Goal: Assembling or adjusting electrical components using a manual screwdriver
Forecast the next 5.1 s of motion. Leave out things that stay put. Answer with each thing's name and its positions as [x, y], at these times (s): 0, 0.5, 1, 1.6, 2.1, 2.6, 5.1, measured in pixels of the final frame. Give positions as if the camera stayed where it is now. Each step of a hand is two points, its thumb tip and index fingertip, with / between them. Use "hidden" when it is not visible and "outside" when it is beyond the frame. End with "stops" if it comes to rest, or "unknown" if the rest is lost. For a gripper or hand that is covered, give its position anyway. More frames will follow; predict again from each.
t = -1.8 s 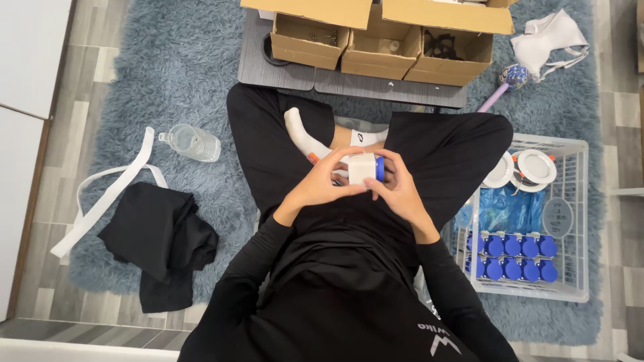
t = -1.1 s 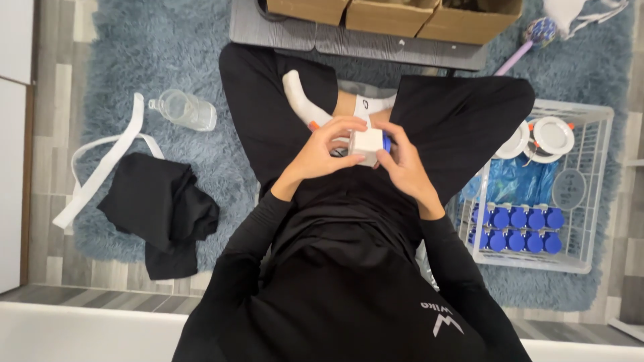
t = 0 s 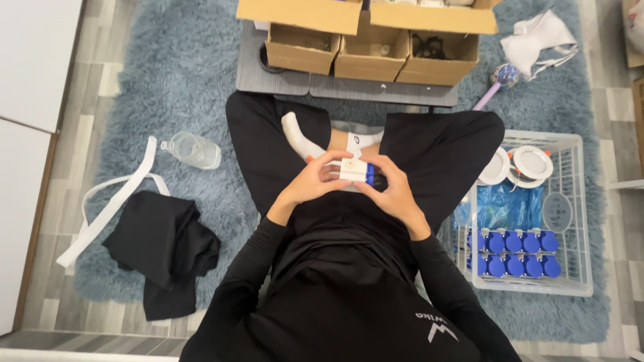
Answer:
assembled white socket with blue cap: [356, 172] [363, 172] [453, 159] [588, 208] [537, 220] [537, 219] [541, 178]
left hand: [348, 185]/[352, 155] [353, 173]/[359, 154] [361, 174]/[371, 154] [338, 160]/[340, 148] [324, 154]/[323, 144] [305, 152]/[304, 142] unknown
right hand: [354, 185]/[362, 160] [355, 186]/[360, 157] [425, 174]/[432, 149] [555, 231]/[574, 229] [523, 240]/[536, 229] [522, 231]/[537, 224] unknown

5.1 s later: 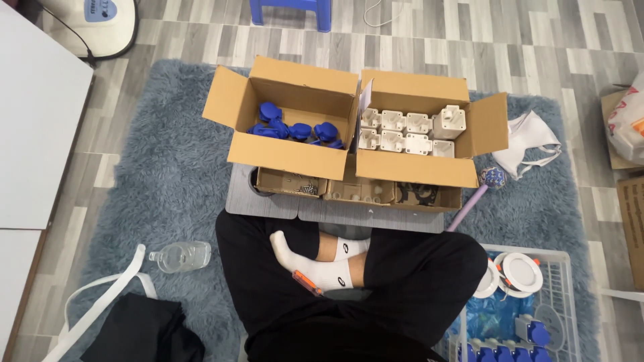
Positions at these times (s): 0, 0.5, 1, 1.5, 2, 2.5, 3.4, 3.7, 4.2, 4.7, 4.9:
blue lidded socket insert: [325, 132] [325, 132] [325, 132] [325, 132] [330, 103] [288, 119] [324, 204] [329, 203] [335, 201] stops

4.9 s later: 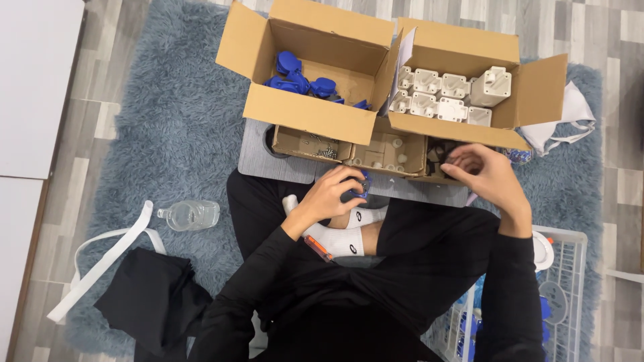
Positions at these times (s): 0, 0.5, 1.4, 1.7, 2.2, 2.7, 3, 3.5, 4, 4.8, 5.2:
blue lidded socket insert: [359, 184] [363, 190] [363, 190] [363, 190] [367, 191] [365, 193] stops
black rubber gasket: [443, 161] [419, 199] [373, 198] [374, 197] [368, 192] [366, 192] [362, 193] stops
left hand: [365, 201]/[358, 193] [381, 209]/[381, 183] [370, 202]/[364, 186] [368, 208]/[370, 208] [357, 193]/[357, 196] [358, 195]/[359, 196] [354, 195]/[356, 196] [354, 199]/[353, 199] [360, 207]/[355, 201] [364, 209]/[356, 198] [365, 205]/[353, 192]
right hand: [446, 173]/[453, 157] [426, 206]/[438, 174] [388, 208]/[389, 199] [383, 207]/[384, 200] [376, 199]/[375, 196] [375, 198]/[373, 195] [370, 200]/[369, 195] [370, 200]/[369, 198] stops

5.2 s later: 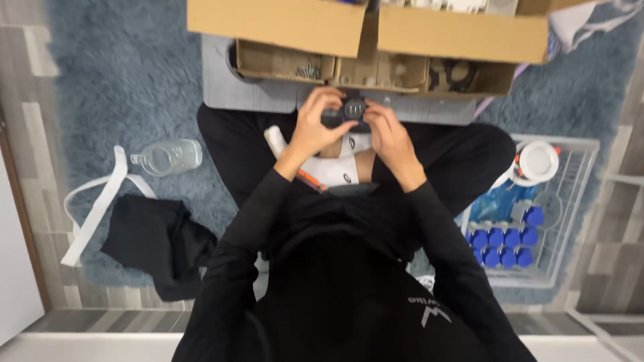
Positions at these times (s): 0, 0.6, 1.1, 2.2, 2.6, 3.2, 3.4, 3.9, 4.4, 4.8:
blue lidded socket insert: [353, 109] [356, 110] [357, 113] [356, 111] [353, 122] [339, 131] [338, 128] [334, 120] [331, 116] [355, 138]
black rubber gasket: [353, 109] [356, 110] [357, 115] [355, 112] [352, 123] [341, 132] [338, 129] [335, 120] [335, 116] hidden
white plastic socket housing: hidden hidden hidden hidden hidden outside outside [499, 56] [365, 145] [361, 141]
left hand: [357, 120]/[342, 104] [356, 125]/[343, 109] [347, 126]/[347, 128] [357, 128]/[342, 105] [358, 135]/[347, 107] [344, 151]/[340, 111] [341, 150]/[334, 100] [342, 141]/[333, 97] [339, 139]/[330, 88] [360, 161]/[355, 119]
right hand: [367, 115]/[364, 115] [369, 121]/[366, 118] [371, 127]/[366, 124] [370, 127]/[366, 122] [417, 90]/[418, 92] outside outside [550, 33]/[515, 12] [374, 147]/[363, 115] [344, 164]/[356, 112]

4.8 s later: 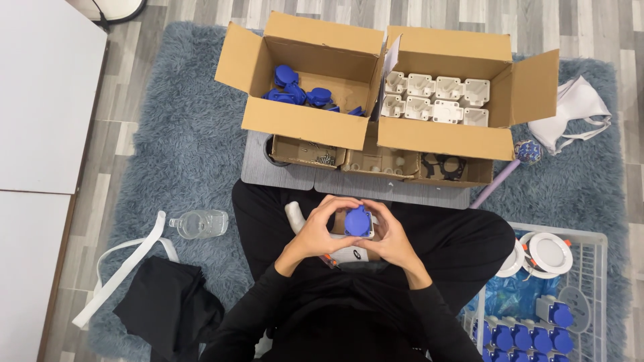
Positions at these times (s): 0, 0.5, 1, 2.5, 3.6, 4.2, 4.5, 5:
blue lidded socket insert: [358, 221] [362, 223] [362, 224] [327, 211] [333, 214] stops
white plastic socket housing: [364, 225] [367, 225] [366, 226] [335, 203] [340, 205] stops
left hand: [362, 242]/[358, 206] [364, 240]/[363, 208] [363, 242]/[364, 210] [345, 215]/[335, 188] [342, 210]/[343, 190] stops
right hand: [350, 246]/[361, 203] [353, 239]/[364, 201] [356, 241]/[364, 205] [351, 157]/[368, 155] [350, 154]/[364, 155] [356, 155]/[371, 172] stops

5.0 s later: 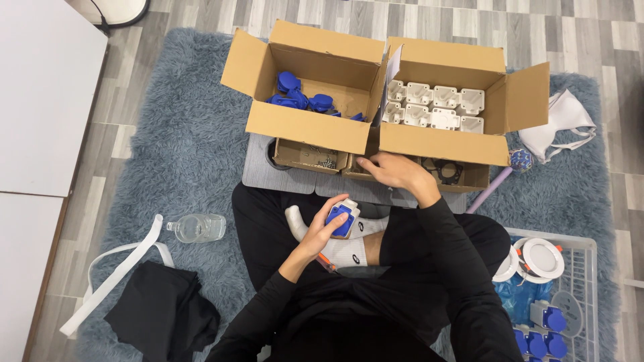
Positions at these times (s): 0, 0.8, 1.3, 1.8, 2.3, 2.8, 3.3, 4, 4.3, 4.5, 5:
blue lidded socket insert: [339, 220] [339, 219] [337, 215] [332, 209] [335, 211] [347, 218] [358, 232] [349, 220] [355, 225] [353, 222] [353, 219]
small white threaded plug: hidden [375, 164] [365, 194] [355, 210] [357, 213] [365, 216] hidden hidden hidden hidden hidden
left hand: [347, 217]/[350, 196] [348, 216]/[348, 195] [348, 217]/[336, 198] [343, 208]/[339, 192] [345, 209]/[345, 197] [359, 225]/[350, 203] [371, 238]/[359, 209] [363, 226]/[352, 201] stops
right hand: [360, 159]/[375, 179] [378, 171]/[370, 157] [369, 202]/[363, 191] [359, 215]/[355, 205] [359, 217]/[355, 209] [364, 217]/[363, 211] [371, 210]/[356, 223] [369, 211]/[360, 213] stops

